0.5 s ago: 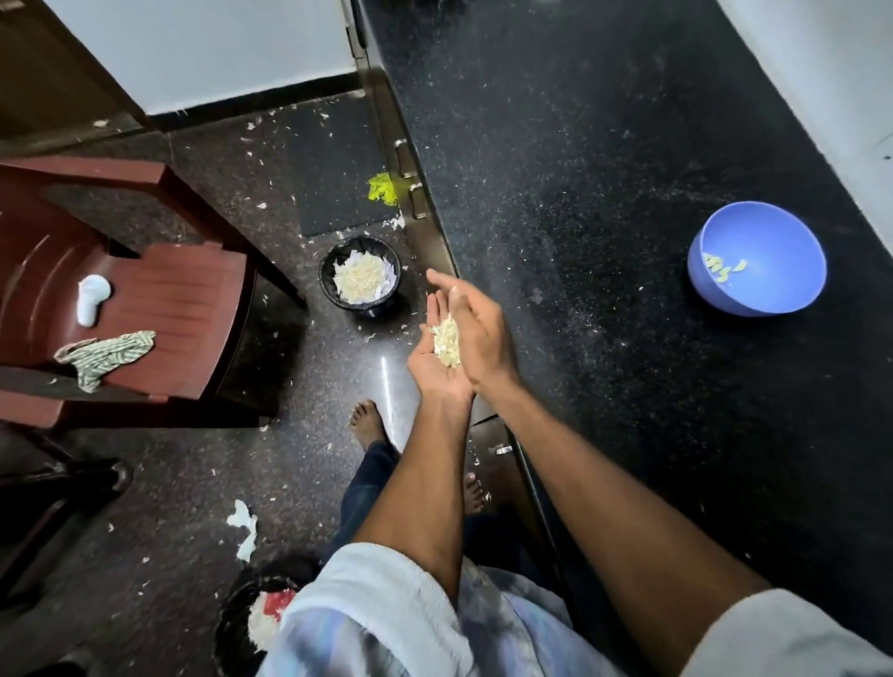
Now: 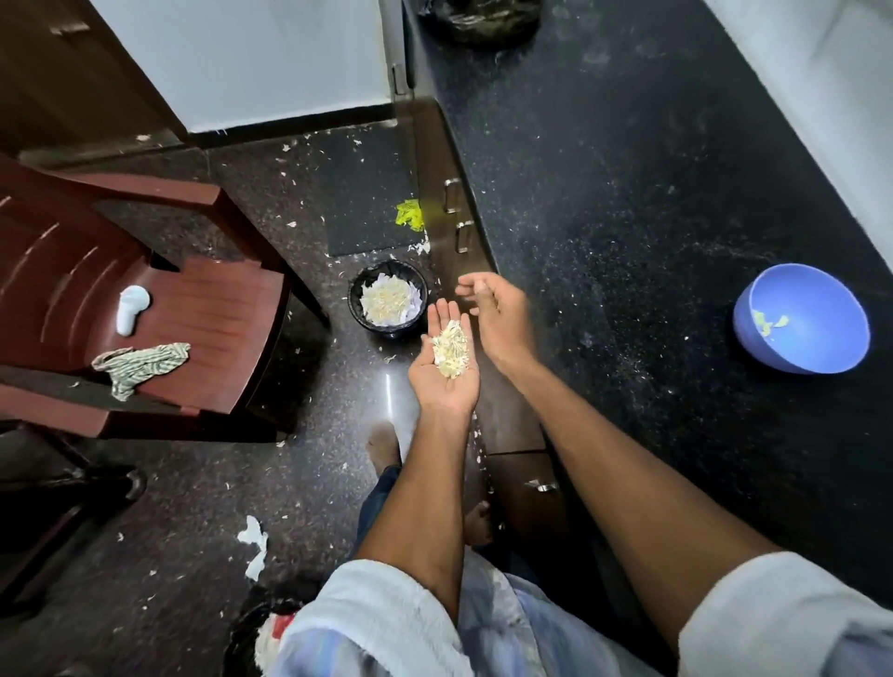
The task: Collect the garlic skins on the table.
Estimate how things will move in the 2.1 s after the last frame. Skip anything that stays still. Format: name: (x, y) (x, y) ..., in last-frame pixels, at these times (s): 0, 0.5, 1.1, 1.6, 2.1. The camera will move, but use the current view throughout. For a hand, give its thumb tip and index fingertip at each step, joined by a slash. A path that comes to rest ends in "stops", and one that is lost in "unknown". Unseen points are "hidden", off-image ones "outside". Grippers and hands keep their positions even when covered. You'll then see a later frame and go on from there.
right hand: (484, 289)/(463, 284) (397, 245)/(389, 251) (390, 262)/(389, 268) (394, 277)/(397, 275) (391, 254)/(393, 257)

